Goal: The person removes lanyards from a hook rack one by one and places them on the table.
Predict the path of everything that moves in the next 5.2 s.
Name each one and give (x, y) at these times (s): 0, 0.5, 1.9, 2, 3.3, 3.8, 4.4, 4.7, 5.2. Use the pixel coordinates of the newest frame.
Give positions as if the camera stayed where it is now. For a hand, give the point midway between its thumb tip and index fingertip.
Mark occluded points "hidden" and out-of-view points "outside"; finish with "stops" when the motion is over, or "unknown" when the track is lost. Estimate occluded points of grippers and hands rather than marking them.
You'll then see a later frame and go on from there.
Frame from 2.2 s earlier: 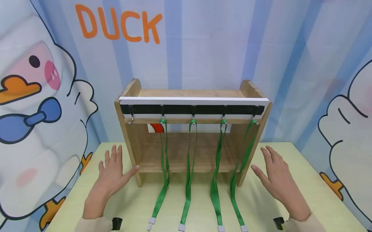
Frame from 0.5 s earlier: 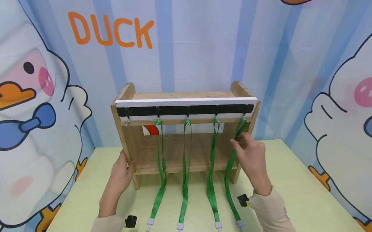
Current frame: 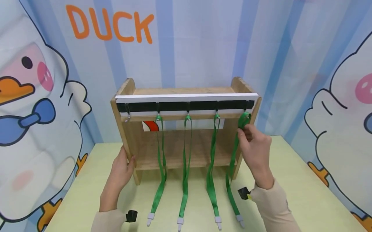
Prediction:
green lanyard with white clip: (232, 164) (232, 173) (236, 182) (237, 185) (237, 207) (234, 203) stops
right hand: (235, 129) (239, 137) (248, 164) (248, 167) (230, 186) (232, 187) (233, 177) (230, 168) (230, 152)

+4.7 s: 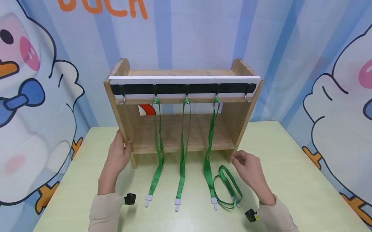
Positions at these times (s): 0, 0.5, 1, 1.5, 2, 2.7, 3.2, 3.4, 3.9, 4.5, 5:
green lanyard with white clip: (208, 155) (208, 155) (208, 155) (208, 155) (212, 155) (208, 156) (209, 165) (208, 171) (209, 179) (207, 186) (206, 188)
right hand: (228, 154) (228, 139) (219, 121) (212, 114) (213, 116) (209, 121) (211, 139) (211, 147) (210, 159) (207, 170) (202, 171)

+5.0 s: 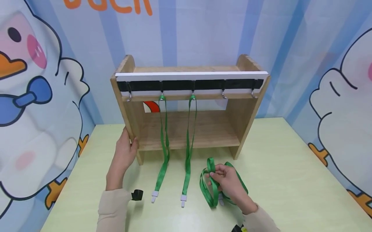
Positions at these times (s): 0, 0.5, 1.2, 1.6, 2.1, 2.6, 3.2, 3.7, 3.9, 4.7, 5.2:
green lanyard with white clip: (211, 185) (208, 185) (207, 186) (206, 185) (206, 184) (203, 185) stops
right hand: (207, 168) (205, 167) (205, 169) (205, 169) (207, 169) (207, 155) (202, 132) (199, 119) (197, 116) (185, 115) (185, 112)

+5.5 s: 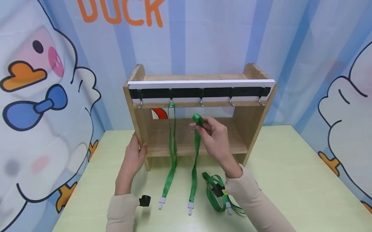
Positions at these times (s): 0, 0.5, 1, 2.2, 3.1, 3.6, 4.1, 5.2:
green lanyard with white clip: (195, 163) (196, 173) (193, 179) (187, 186) (187, 188) (186, 191) stops
right hand: (194, 123) (194, 141) (188, 155) (184, 172) (188, 170) (190, 171) (191, 172) (192, 166)

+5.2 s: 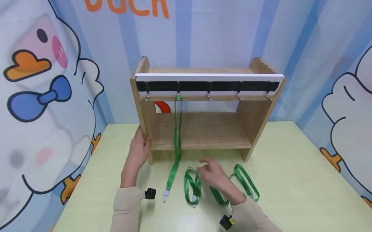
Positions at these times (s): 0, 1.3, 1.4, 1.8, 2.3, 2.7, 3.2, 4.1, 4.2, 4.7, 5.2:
green lanyard with white clip: (178, 150) (178, 150) (178, 150) (174, 150) (173, 150) (173, 150) (169, 154) (168, 165) (168, 168) (169, 173) (167, 176)
right hand: (196, 161) (177, 124) (176, 124) (173, 123) (168, 122) (168, 120) (163, 130) (164, 152) (164, 154) (165, 162) (163, 166)

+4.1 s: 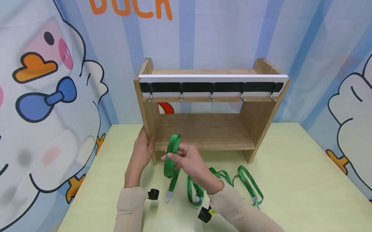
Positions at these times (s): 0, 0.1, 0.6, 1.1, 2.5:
green lanyard with white clip: (171, 166) (171, 169) (171, 174) (170, 177) (172, 184)
right hand: (167, 152) (167, 154) (168, 162) (166, 166) (177, 169)

